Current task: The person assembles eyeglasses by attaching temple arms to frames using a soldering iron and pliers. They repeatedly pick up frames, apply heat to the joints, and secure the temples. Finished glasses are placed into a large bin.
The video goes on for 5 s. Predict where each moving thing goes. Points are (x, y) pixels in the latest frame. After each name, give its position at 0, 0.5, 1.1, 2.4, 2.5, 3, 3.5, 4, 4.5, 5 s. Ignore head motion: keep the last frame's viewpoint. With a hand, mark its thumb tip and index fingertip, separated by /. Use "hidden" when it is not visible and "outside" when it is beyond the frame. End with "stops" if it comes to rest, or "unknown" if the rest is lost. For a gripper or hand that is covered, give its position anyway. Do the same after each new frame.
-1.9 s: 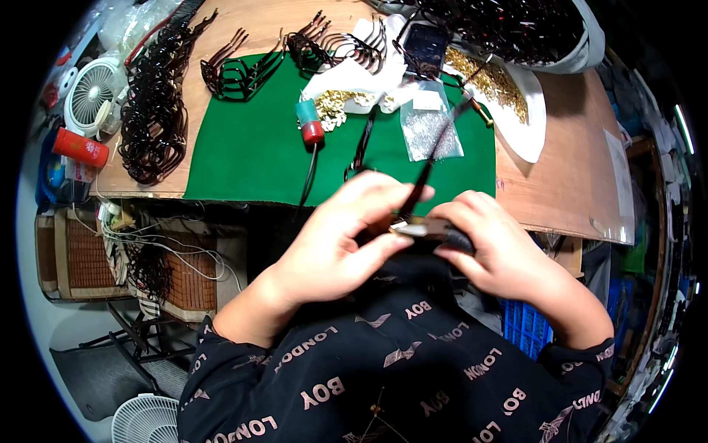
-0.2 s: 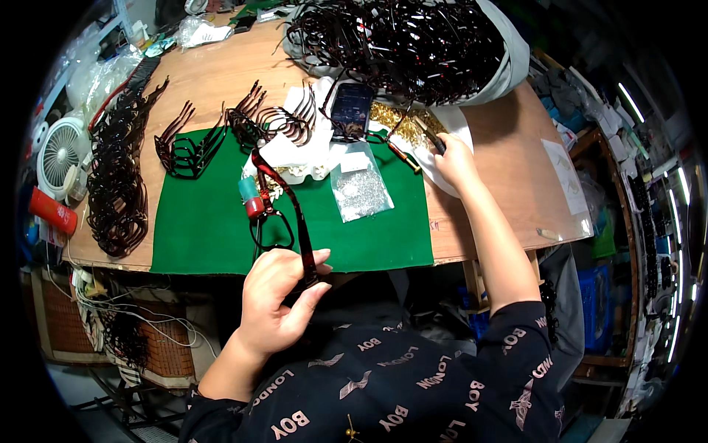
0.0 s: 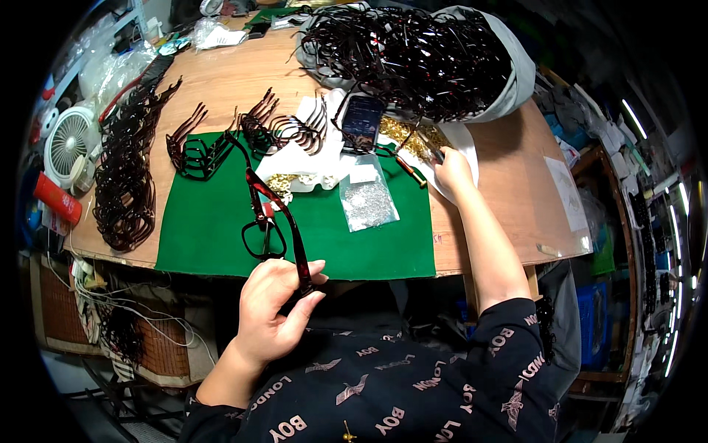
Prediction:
tortoiseshell eyeglass frame: (279, 241) (298, 251) (316, 262) (314, 259) (311, 258) (317, 262) (316, 266) (318, 302) (257, 295) (250, 312)
black-handled pliers: (436, 153) (424, 210) (412, 226) (388, 279) (381, 285) (377, 293) (372, 300) (408, 299) (429, 212) (433, 212)
left hand: (318, 296)/(320, 265) (332, 297)/(335, 258) (347, 299)/(349, 254) (340, 296)/(347, 252) (339, 299)/(348, 254) (343, 313)/(356, 263) (341, 318)/(354, 267) (251, 258)/(267, 227) (169, 283)/(191, 305) (167, 305)/(188, 324)
right hand: (439, 162)/(438, 156) (428, 219)/(429, 214) (406, 242)/(416, 236) (389, 298)/(391, 277) (386, 303)/(387, 282) (377, 305)/(380, 289) (379, 309)/(373, 289) (401, 306)/(389, 299) (426, 227)/(431, 209) (261, 211)/(264, 177)

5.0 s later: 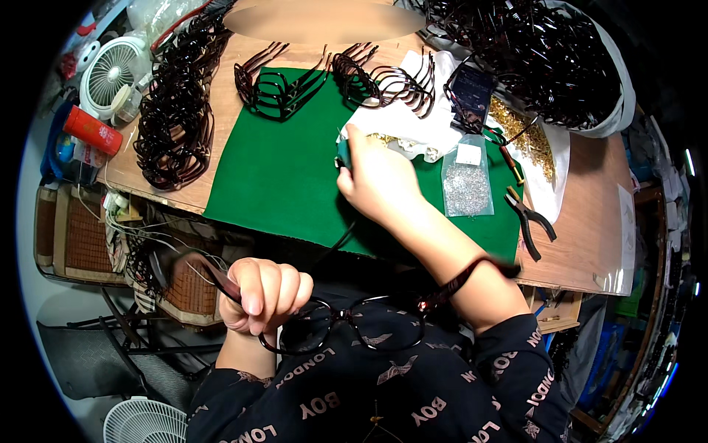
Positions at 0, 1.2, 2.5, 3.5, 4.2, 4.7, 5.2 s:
tortoiseshell eyeglass frame: (341, 312) (446, 275) (438, 285) (434, 288) (370, 227) (314, 197) (431, 286)
teal and red corded tool: (344, 157) (490, 244) (480, 254) (462, 273) (490, 244) stops
left hand: (228, 292)/(254, 317) (405, 215)/(426, 233) (408, 217)/(426, 229) (414, 224)/(434, 234) (367, 217)/(359, 178) (330, 248)/(318, 220) (394, 220)/(418, 232)
right hand: (348, 171)/(358, 131) (482, 252)/(481, 225) (470, 257)/(460, 235) (447, 253)/(429, 249) (479, 246)/(484, 228) (478, 247)/(477, 226) (481, 246)/(478, 225)

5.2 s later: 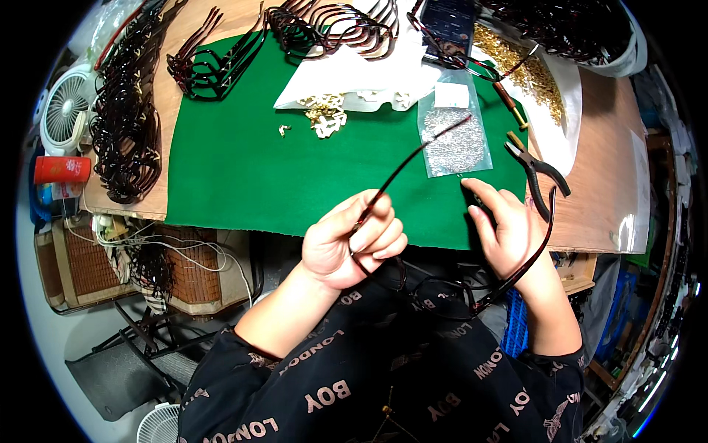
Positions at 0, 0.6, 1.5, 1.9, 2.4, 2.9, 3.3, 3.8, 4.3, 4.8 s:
tortoiseshell eyeglass frame: (407, 279) (408, 281) (410, 280) (408, 296) (410, 294) (166, 169) (184, 81) (208, 94) stops
tortoiseshell eyeglass frame: (467, 60) (467, 60) (467, 60) (467, 60) (467, 60) (467, 60) (467, 60) (456, 52) (92, 212) (132, 300)
teal and red corded tool: (482, 208) (479, 208) (478, 213) (433, 271) (433, 272) (483, 219) (479, 226) (468, 229) (464, 189) (491, 194)
small gold ornament: (283, 130) (283, 130) (283, 130) (283, 130) (283, 130) (283, 130) (283, 130) (283, 130) (283, 130) (306, 161)
left hand: (352, 196)/(384, 209) (361, 194)/(394, 202) (361, 195)/(392, 205) (361, 190)/(399, 193) (373, 195)/(407, 206) (202, 171)/(196, 152) (228, 73)/(221, 78) (415, 12)/(420, 11) (77, 160)/(69, 87) (115, 323)/(93, 274)
right hand: (478, 210)/(473, 184) (475, 210)/(471, 183) (476, 212)/(471, 186) (413, 233)/(382, 226) (419, 227)/(388, 231) (481, 189)/(454, 182) (483, 199)/(456, 189) (470, 203)/(457, 199) (434, 160)/(439, 137) (296, 133)/(295, 128)

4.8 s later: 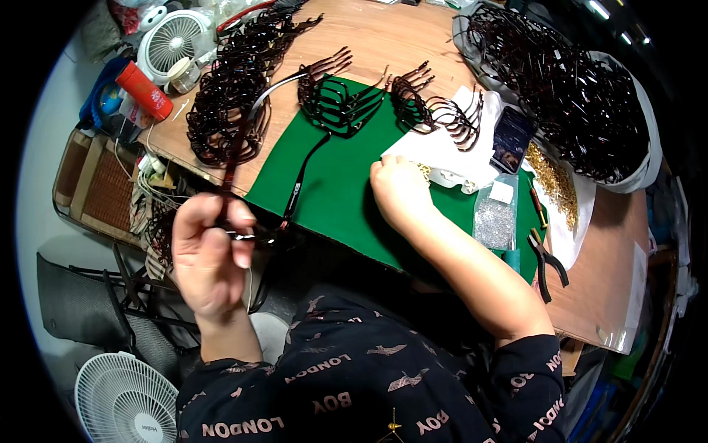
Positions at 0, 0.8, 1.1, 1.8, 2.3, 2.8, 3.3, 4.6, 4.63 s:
tortoiseshell eyeglass frame: (252, 227) (424, 246) (413, 229) (432, 251) (439, 263) (435, 252) (409, 263) (405, 224) (405, 224)
black-handled pliers: (545, 261) (545, 261) (544, 255) (474, 300) (469, 311) (472, 306) (548, 278) stops
small gold ornament: (405, 203) (449, 273) (447, 278) (444, 292) (441, 298) (441, 291) hidden hidden hidden
left hand: (211, 237)/(212, 185) (446, 285)/(455, 258) (417, 262)/(424, 236) (439, 301)/(461, 263) (441, 314)/(468, 275) (430, 299)/(458, 261) (354, 189)/(381, 190) (416, 273)/(431, 256) (417, 273)/(432, 256)
right hand: (387, 181)/(388, 177) (456, 276)/(460, 270) (533, 263)/(551, 249) (486, 324)/(485, 283) (475, 329)/(479, 301) (479, 334)/(486, 294) (553, 249)/(558, 241) (524, 222)/(531, 222) (523, 221)/(530, 220)

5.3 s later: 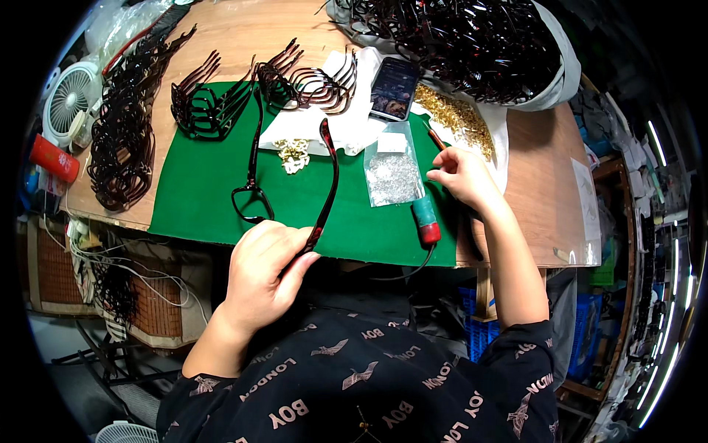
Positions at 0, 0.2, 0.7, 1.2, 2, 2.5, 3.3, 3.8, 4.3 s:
tortoiseshell eyeglass frame: (282, 210) (279, 215) (316, 220) (305, 225) (312, 225) (278, 203) (321, 222) (334, 225) (307, 233)
black-handled pliers: (470, 216) (470, 216) (470, 216) (470, 216) (470, 216) (467, 207) (380, 261) (388, 267) (478, 214)
small gold ornament: hidden hidden (356, 234) (345, 246) (337, 245) (341, 250) (348, 259) (355, 258) hidden
left hand: (307, 255)/(314, 232) (315, 258)/(315, 235) (343, 273)/(341, 216) (335, 271)/(342, 209) (341, 276)/(348, 210) (305, 241)/(309, 210) (338, 277)/(356, 226) (342, 273)/(361, 237) (231, 249)/(260, 255)
right hand: (433, 175)/(440, 169) (430, 180)/(437, 175) (355, 247)/(364, 240) (352, 270)/(348, 256) (348, 275)/(334, 255) (464, 223)/(487, 200) (391, 279)/(389, 249) (395, 282)/(396, 253) (417, 223)/(428, 191)

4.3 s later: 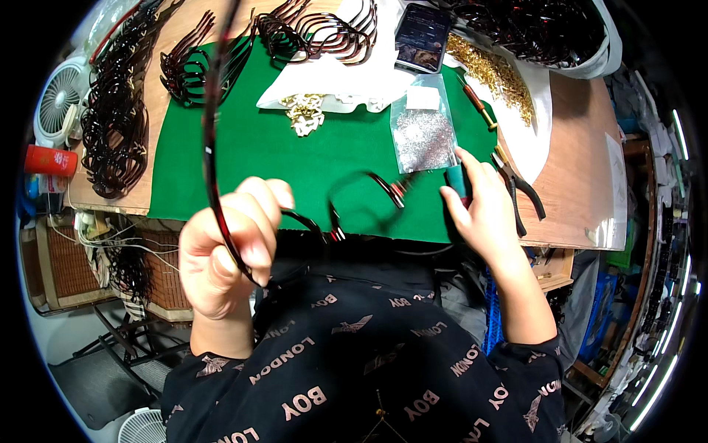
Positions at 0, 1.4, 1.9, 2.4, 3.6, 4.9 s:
tortoiseshell eyeglass frame: (321, 230) (376, 265) (376, 269) (378, 271) (389, 295) (372, 299)
teal and red corded tool: (457, 184) (434, 203) (400, 218) (401, 233) (465, 213) (458, 216)
left hand: (216, 268)/(260, 261) (337, 181)/(369, 195) (337, 180)/(366, 186) (341, 179)/(372, 189) (372, 266)/(407, 240) (272, 221)/(293, 278)
right hand: (450, 194)/(464, 157) (427, 224)/(409, 194) (383, 231)/(359, 209) (383, 221)/(366, 215) (450, 186)/(448, 170) (447, 211)/(435, 183)

